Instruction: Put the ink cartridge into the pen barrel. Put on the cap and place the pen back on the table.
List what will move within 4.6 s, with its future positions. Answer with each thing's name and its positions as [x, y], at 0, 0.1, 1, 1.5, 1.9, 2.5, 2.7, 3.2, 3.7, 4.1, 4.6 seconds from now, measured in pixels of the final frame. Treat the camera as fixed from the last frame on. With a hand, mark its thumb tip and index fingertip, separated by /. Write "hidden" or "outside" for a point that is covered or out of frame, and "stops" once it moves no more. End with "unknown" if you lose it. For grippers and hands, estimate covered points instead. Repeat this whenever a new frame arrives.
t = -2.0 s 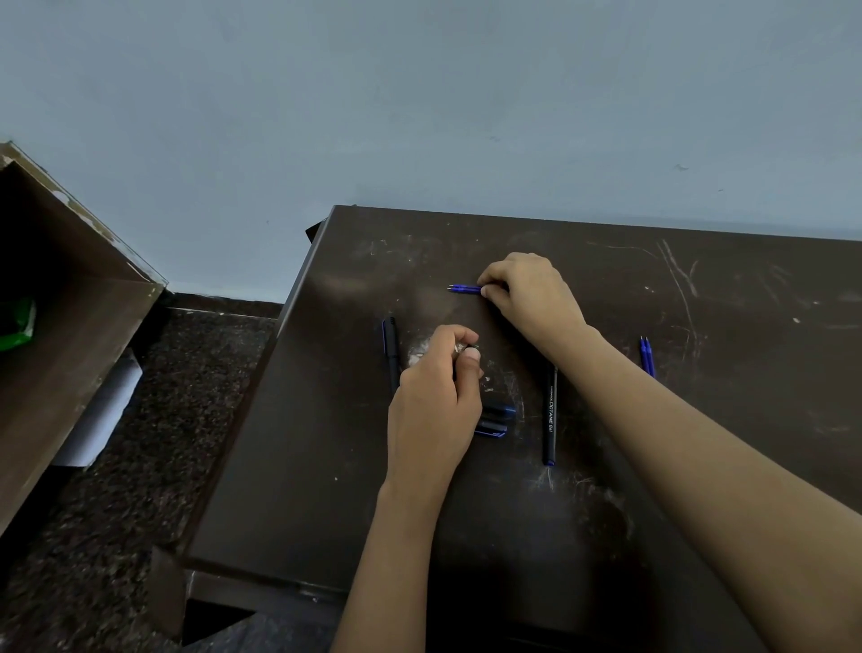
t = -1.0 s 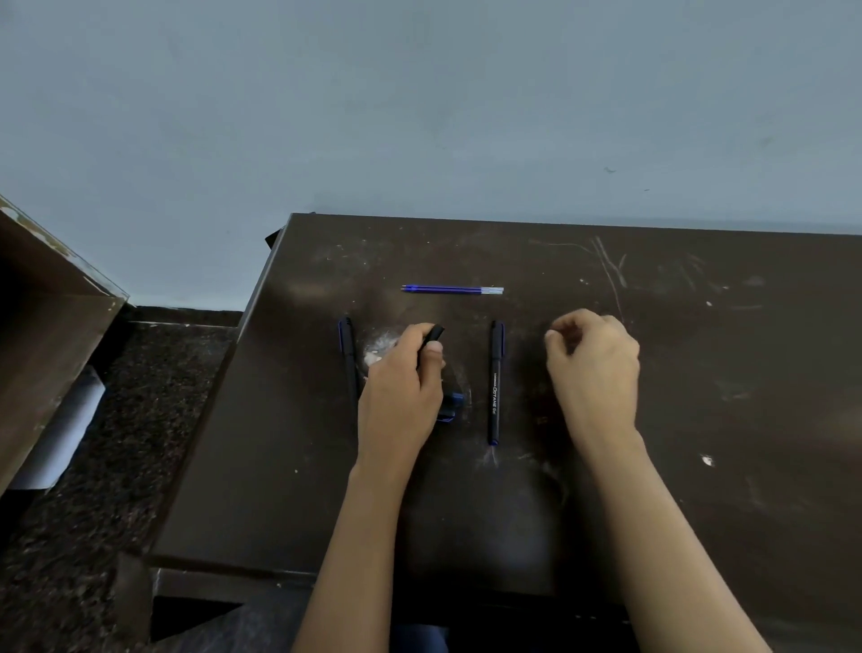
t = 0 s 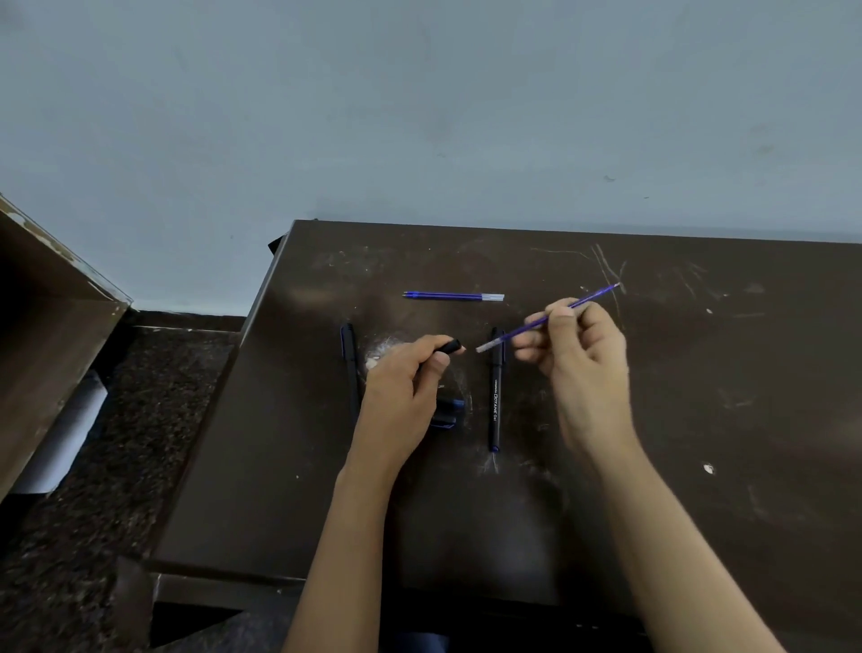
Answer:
black pen barrel: [442, 351] [442, 352] [414, 340] [419, 342] [431, 348] [432, 359] [423, 370] [424, 362] [432, 353] [434, 355] [418, 364]
blue ink cartridge: [550, 318] [530, 323] [436, 318] [440, 320] [455, 329] [456, 343] [454, 347] hidden hidden hidden hidden
black pen grip with blue tip: [451, 403] [451, 403] [451, 403] [446, 361] [518, 311] [495, 318] [483, 325] [470, 329] stops
left hand: [438, 353]/[460, 342] [439, 353]/[460, 337] [413, 343]/[431, 335] [407, 355]/[434, 316] [414, 361]/[448, 329] [429, 356]/[441, 354] [445, 354]/[449, 357] [441, 360]/[438, 356] [428, 351]/[431, 343] [432, 355]/[434, 357] [441, 353]/[434, 344]
right hand: [562, 308]/[544, 316] [545, 316]/[529, 316] [450, 370]/[432, 347] [461, 367]/[441, 352] [512, 310]/[508, 305] [492, 322]/[484, 310] [482, 329]/[473, 317] [467, 338]/[457, 324] stops

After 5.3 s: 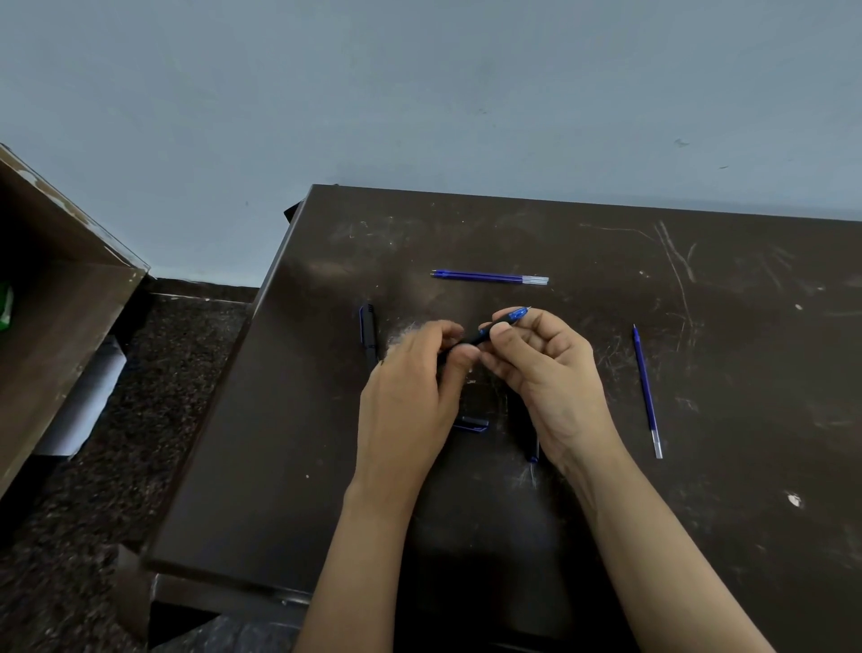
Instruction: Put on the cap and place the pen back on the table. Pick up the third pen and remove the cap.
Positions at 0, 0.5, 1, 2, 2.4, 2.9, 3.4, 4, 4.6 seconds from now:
black pen barrel: [446, 355] [458, 349] [463, 346] [428, 330] [448, 337] [477, 357] [487, 360] [518, 360] [530, 361]
black pen grip with blue tip: [505, 323] [500, 326] [500, 325] [458, 306] [477, 326] hidden hidden hidden hidden
black pen cap with blue clip: [470, 424] [470, 424] [470, 424] [489, 373] [542, 323] [528, 344] [528, 350] [515, 326] [525, 328]
left hand: [474, 343]/[465, 333] [465, 347]/[467, 343] [465, 347]/[476, 335] [425, 332]/[430, 317] [434, 344]/[443, 324] [470, 360]/[478, 347] [475, 365]/[481, 345] [522, 359]/[501, 337] [524, 362]/[515, 341]
right hand: [496, 328]/[489, 318] [494, 331]/[487, 321] [495, 331]/[480, 306] [475, 385]/[476, 363] [535, 335]/[536, 314] [521, 354]/[506, 335] [521, 357]/[508, 337] [538, 356]/[548, 321] [538, 352]/[545, 318]

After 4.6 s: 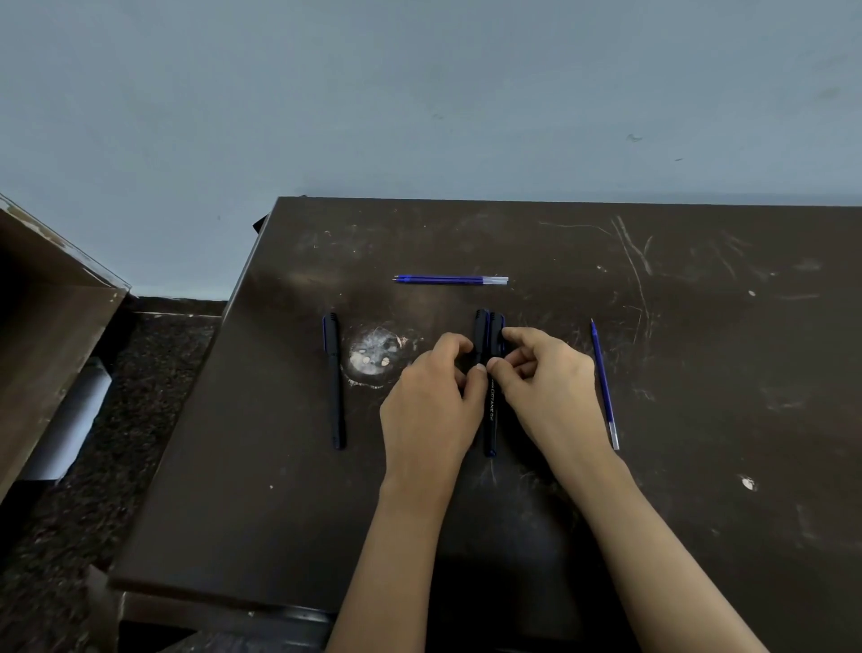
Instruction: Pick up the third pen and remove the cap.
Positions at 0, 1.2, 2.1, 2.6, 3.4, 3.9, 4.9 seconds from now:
black pen barrel: [480, 361] [441, 408] stops
black pen barrel: [334, 381] [378, 344] [425, 348] [428, 349] [376, 345] [394, 357] [405, 364]
black pen cap with blue clip: [330, 333] [398, 320] [456, 339] [456, 340] [418, 380] [405, 400] [405, 400]
black pen grip with blue tip: hidden hidden hidden hidden [397, 318] [434, 331] [461, 334]
left hand: [481, 362]/[473, 341] [368, 359]/[372, 337] [432, 354]/[435, 361] [437, 351]/[436, 360] [390, 327]/[399, 347] [423, 340]/[429, 338] [442, 345]/[445, 344]
right hand: [496, 352]/[503, 317] [456, 336]/[467, 301] [445, 336]/[439, 338] [447, 336]/[440, 343] [432, 386]/[432, 376] [434, 344]/[442, 330] [444, 336]/[445, 324]

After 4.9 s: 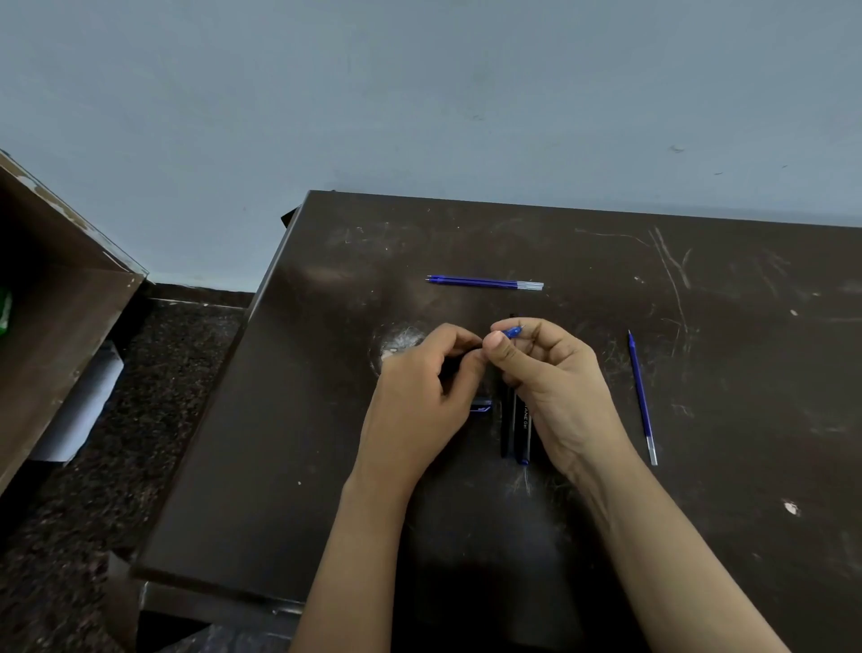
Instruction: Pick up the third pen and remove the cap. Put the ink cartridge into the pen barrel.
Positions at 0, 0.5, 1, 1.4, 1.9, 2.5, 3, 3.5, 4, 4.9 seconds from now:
black pen barrel: [451, 366] [457, 362] [458, 363] [459, 362] [458, 364] [457, 366] [442, 365] [406, 352] [426, 358] [421, 358]
black pen grip with blue tip: [504, 338] [505, 329] [510, 330] [512, 334] [508, 336] [510, 335] [541, 316] [455, 379] [466, 388] [466, 388]
blue ink cartridge: hidden hidden hidden hidden hidden hidden [489, 338] [443, 309] [468, 314] [446, 298]
left hand: [483, 348]/[484, 347] [484, 350]/[478, 348] [486, 351]/[481, 352] [488, 356]/[481, 356] [487, 352]/[476, 357] [484, 355]/[479, 353] [466, 348]/[470, 359] [424, 333]/[430, 328] [451, 337]/[459, 335] [439, 334]/[447, 341]
right hand: [488, 339]/[487, 328] [495, 340]/[490, 321] [491, 335]/[488, 317] [494, 335]/[490, 322] [490, 340]/[492, 329] [495, 335]/[493, 329] [543, 317]/[542, 301] [461, 386]/[458, 374] [482, 346]/[476, 333] [459, 298]/[461, 291]

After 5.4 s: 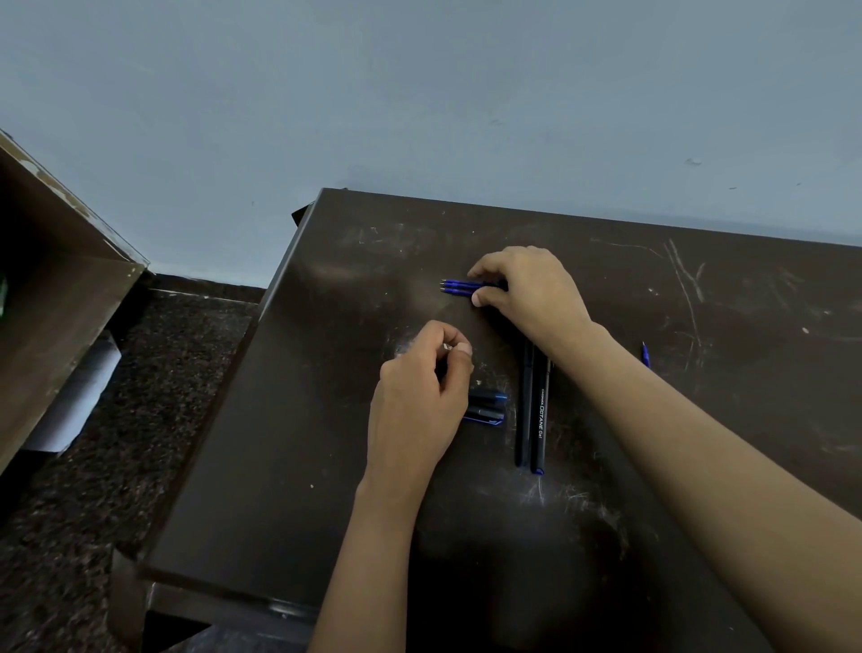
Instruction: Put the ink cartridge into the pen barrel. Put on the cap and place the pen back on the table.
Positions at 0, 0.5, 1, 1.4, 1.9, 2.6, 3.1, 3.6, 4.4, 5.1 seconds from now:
black pen barrel: [442, 364] [443, 363] [446, 344] [447, 337] [451, 338] [465, 341] [476, 348] [461, 332] [464, 335] [481, 346]
black pen grip with blue tip: [488, 397] [488, 397] [488, 397] [488, 397] [488, 397] [488, 397] [488, 397] [475, 394] [536, 325] [583, 309]
blue ink cartridge: [466, 292] [461, 290] [499, 300] stops
blue ink cartridge: [646, 355] [646, 355] [646, 355] [646, 355] [662, 432] [601, 325] [554, 331] [504, 312] [504, 313] [525, 331]
left hand: [461, 344]/[469, 351] [465, 344]/[470, 352] [457, 342]/[455, 335] [457, 336]/[456, 333] [459, 339]/[461, 331] [462, 339]/[474, 330] [473, 346]/[489, 337] [453, 336]/[466, 325] [447, 353]/[480, 319] [462, 353]/[496, 331]
right hand: [471, 292]/[470, 269] [470, 287]/[471, 276] [570, 304]/[581, 288] [627, 383]/[643, 388] [636, 383]/[649, 404] [601, 314]/[606, 308] [547, 325]/[543, 316] [476, 392]/[467, 373] [535, 334]/[524, 319] [585, 300]/[584, 296]

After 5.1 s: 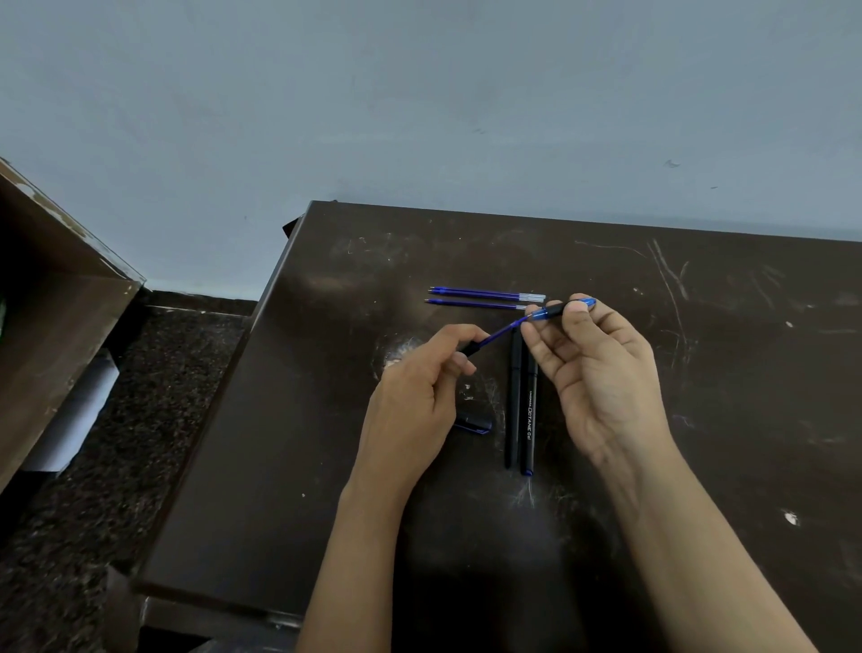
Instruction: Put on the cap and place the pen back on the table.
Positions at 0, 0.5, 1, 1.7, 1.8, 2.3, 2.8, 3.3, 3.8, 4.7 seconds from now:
black pen barrel: [466, 350] [475, 355] [446, 371] [451, 358] [457, 359] [450, 358] [447, 362] [447, 366] [448, 362] [448, 359]
black pen grip with blue tip: [560, 310] [521, 328] [510, 333] [512, 332] [512, 331] [512, 329] [512, 328] [504, 333] stops
left hand: [448, 358]/[481, 334] [461, 363]/[490, 341] [476, 346]/[478, 366] [469, 353]/[472, 343] [472, 345]/[476, 348] [466, 354]/[470, 345] [471, 351]/[468, 346] [469, 346]/[472, 362] [485, 352]/[471, 355] [468, 354]/[469, 349]
right hand: [566, 301]/[564, 297] [528, 322]/[519, 314] [518, 330]/[509, 320] [513, 332]/[509, 320] [515, 331]/[510, 320] [515, 330]/[512, 320] [514, 329]/[511, 320] [508, 329]/[505, 323] stops

